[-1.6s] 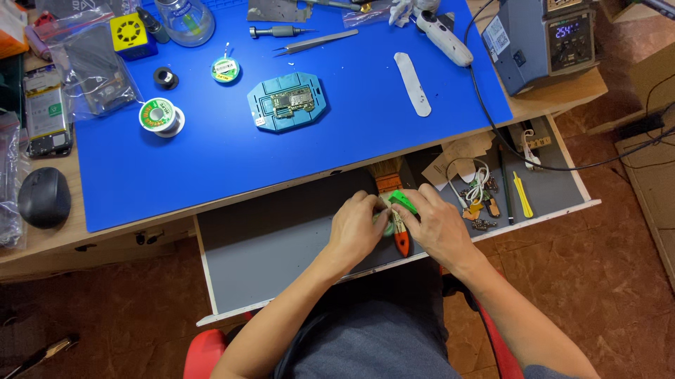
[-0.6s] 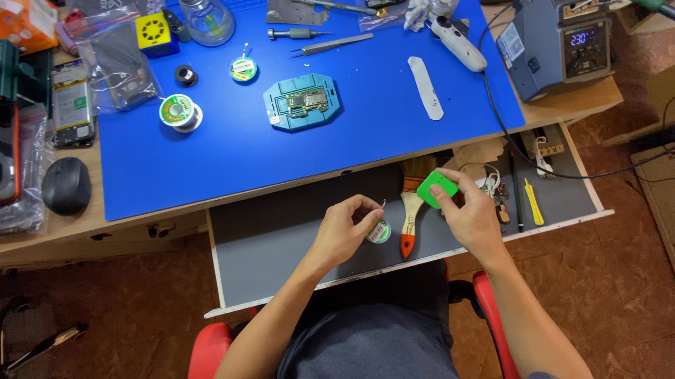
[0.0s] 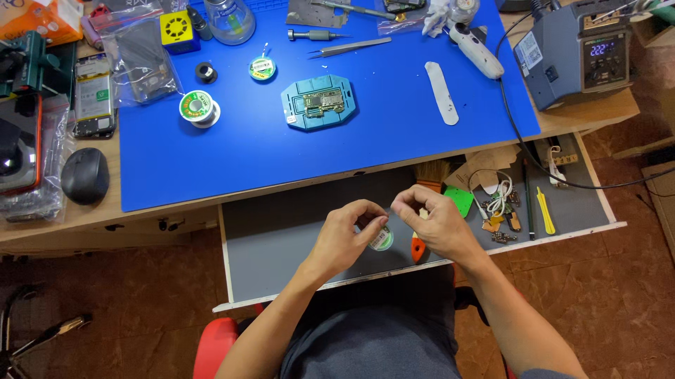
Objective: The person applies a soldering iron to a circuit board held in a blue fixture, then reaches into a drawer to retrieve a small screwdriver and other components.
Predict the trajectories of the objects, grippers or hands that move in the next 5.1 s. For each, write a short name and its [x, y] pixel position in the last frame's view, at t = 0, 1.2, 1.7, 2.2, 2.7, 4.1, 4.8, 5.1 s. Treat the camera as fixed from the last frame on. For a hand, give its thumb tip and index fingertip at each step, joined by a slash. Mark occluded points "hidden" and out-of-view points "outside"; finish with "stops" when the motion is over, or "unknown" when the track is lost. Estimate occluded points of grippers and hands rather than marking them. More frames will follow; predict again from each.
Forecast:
wide gray-lined wooden drawer: [409, 225] [435, 215] [413, 192] stops
small green-labeled desoldering wick spool: [381, 238] [294, 134] [267, 118] [264, 121] [264, 121] [264, 121] hidden hidden
small white drawer: hidden hidden hidden hidden hidden [130, 240] [122, 292] [115, 294]
left hand: [385, 220]/[386, 216] [306, 142]/[290, 112] [286, 124]/[257, 99] [254, 140]/[244, 126] [116, 184]/[118, 177] [47, 236]/[52, 231] [26, 238]/[39, 229] [17, 240]/[36, 234]
right hand: [394, 207]/[393, 209] [405, 268]/[410, 263] [397, 197]/[397, 189] [297, 161]/[293, 155] [158, 250]/[155, 245] [150, 262]/[150, 271] [166, 365]/[165, 372] [165, 365]/outside

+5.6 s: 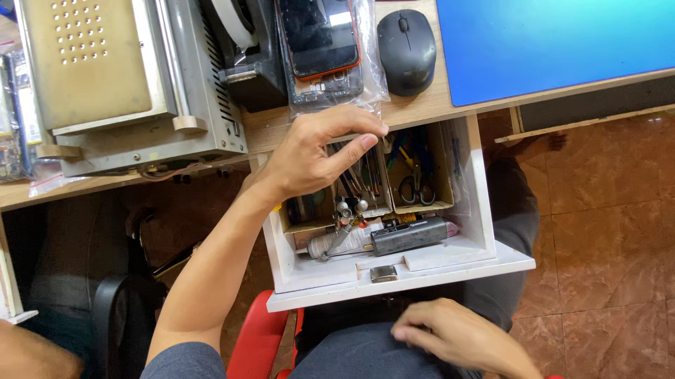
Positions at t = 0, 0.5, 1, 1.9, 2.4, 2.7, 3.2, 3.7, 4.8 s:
small gray precision screwdriver: [339, 239] [339, 239] [339, 239] [339, 239] [339, 239] [339, 239] [330, 248] [323, 257] [346, 178]
dark gray handheld rotary tool: [408, 236] [408, 236] [408, 236] [408, 236] [408, 236] [408, 236] [401, 242] [432, 237] [421, 245]
left hand: [374, 140]/[383, 134] [308, 176]/[320, 165] [331, 183]/[339, 178] [289, 180]/[299, 171] [293, 181]/[302, 174] [341, 238]/[333, 240] [340, 249]/[342, 243] [326, 264]/[329, 254] [353, 184]/[354, 173]
right hand: [396, 334]/[396, 339] [368, 229]/[362, 192] [364, 215]/[362, 201] [373, 212]/[368, 204] [451, 174]/[447, 164] [490, 177]/[485, 167] [395, 243]/[396, 226] [422, 246]/[412, 217] [420, 258]/[399, 231]

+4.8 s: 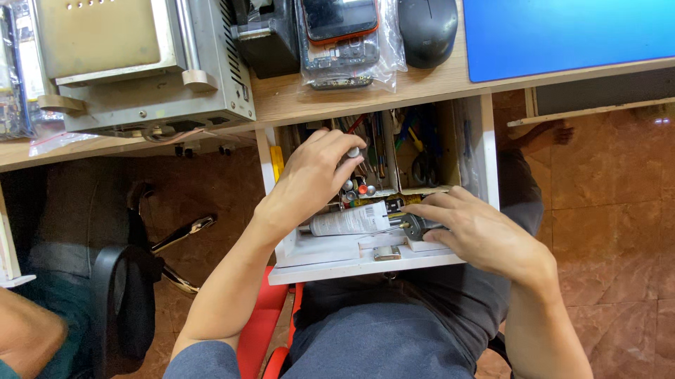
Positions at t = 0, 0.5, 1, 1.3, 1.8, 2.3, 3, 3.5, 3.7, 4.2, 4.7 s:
small gray precision screwdriver: [353, 155] [353, 157] [362, 163] [365, 164] outside [485, 14] stops
dark gray handheld rotary tool: [426, 225] [426, 226] [426, 226] [426, 226] [426, 226] [426, 226] [421, 222] [421, 221] [417, 220] [402, 223] [390, 226]
white glue tube: [349, 221] [349, 221] [349, 221] [349, 221] [332, 226] [320, 224] [336, 222] [318, 225] [320, 222] stops
yellow and black T-7000 glue tube: [401, 203] [401, 203] [401, 203] [401, 203] [401, 203] [401, 203] [380, 209] [376, 211] [375, 212] [370, 217] [355, 225]
left hand: [360, 160]/[362, 149] [321, 150]/[330, 137] [331, 155]/[340, 145] [335, 157]/[345, 143] [391, 246]/[413, 237] [356, 233]/[388, 208] [314, 235]/[337, 222] [301, 220]/[319, 221] [305, 218]/[322, 220] [316, 220]/[329, 219] [298, 220]/[315, 224]
right hand: [424, 238]/[403, 211] [407, 200]/[403, 175] [394, 188]/[394, 168] [393, 187]/[394, 170] [545, 29]/[543, 33] [442, 173]/[436, 153] [423, 221]/[421, 210] [409, 219]/[422, 204] [403, 220]/[411, 201] [384, 227]/[407, 211] [377, 247]/[393, 216]

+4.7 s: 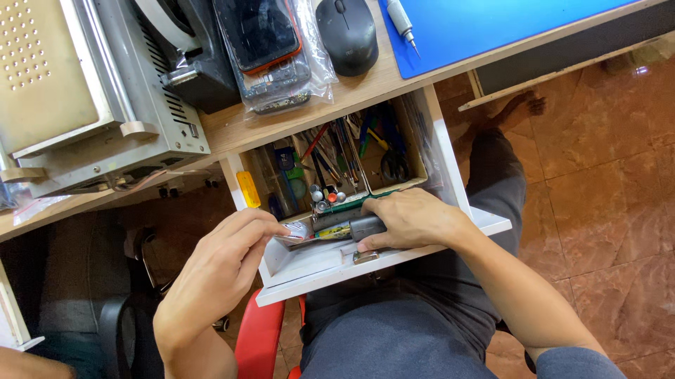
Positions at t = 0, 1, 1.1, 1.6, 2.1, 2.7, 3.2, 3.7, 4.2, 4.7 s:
dark gray handheld rotary tool: [371, 226] [427, 209] [401, 220] [363, 218] [363, 208] stops
white glue tube: [295, 232] [258, 221] [257, 221] [263, 230] [336, 234] [335, 236] [341, 236] stops
yellow and black T-7000 glue tube: [334, 232] [366, 227] [351, 242] [317, 232] [317, 232] [317, 232] hidden hidden hidden hidden
left hand: [268, 238]/[285, 238] [226, 235]/[240, 228] [224, 234]/[234, 227] [216, 241]/[230, 224] [272, 231]/[288, 223] [209, 186]/[214, 174] [247, 183]/[251, 170] [256, 185]/[261, 172] [259, 183]/[263, 172] [288, 173]/[294, 163]
right hand: [358, 248]/[371, 216] [427, 232]/[407, 198] [406, 241]/[382, 210] [369, 241]/[358, 212] [363, 245]/[353, 226] [376, 218]/[377, 217] [376, 218]/[402, 229] [374, 229]/[402, 234] [373, 229]/[405, 233] [424, 173]/[423, 160]

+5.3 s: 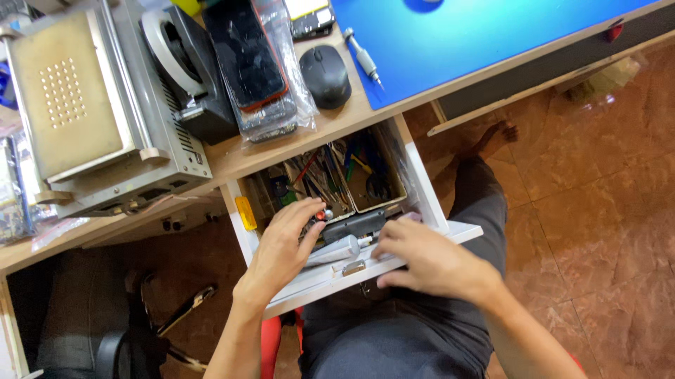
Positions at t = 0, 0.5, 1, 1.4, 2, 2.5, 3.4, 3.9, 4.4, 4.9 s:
wide gray-lined wooden drawer: [585, 58] [585, 58] [585, 58] [585, 58] [585, 58] [585, 58] [585, 58] [585, 58] [585, 58] [606, 55]
small white drawer: [335, 213] [330, 185] [347, 148] hidden hidden hidden hidden hidden hidden hidden
small thin metal strip: hidden hidden hidden hidden [484, 115] [558, 48] outside outside outside hidden
left hand: [323, 223]/[327, 203] [332, 209]/[337, 190] [369, 186]/[377, 169] [389, 158]/[398, 141] [461, 84]/[470, 66] [495, 42]/[500, 27] [511, 10]/[505, 14] [504, 8]/[504, 10] [483, 21]/[478, 20] [480, 29]/[472, 25]
right hand: [378, 283]/[378, 257] [357, 214]/[363, 202] [352, 178]/[350, 161] [364, 192]/[360, 173] [487, 119]/[472, 102] [563, 62]/[540, 45] outside outside outside [617, 61]/[624, 56]

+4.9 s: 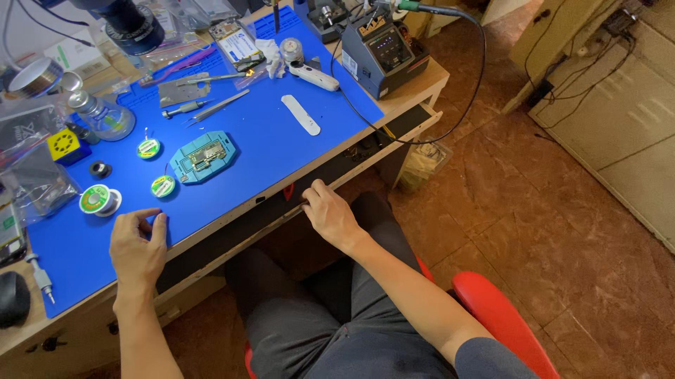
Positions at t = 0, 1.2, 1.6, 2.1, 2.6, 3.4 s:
left hand: [161, 216]/[158, 213] [152, 217]/[154, 219] [155, 212]/[153, 226] [153, 217]/[156, 230] [159, 224]/[164, 236] [154, 214]/[153, 227]
right hand: [303, 206]/[307, 201] [240, 98]/[242, 94] [199, 36]/[201, 22] [173, 18]/outside [203, 2]/[201, 3] outside

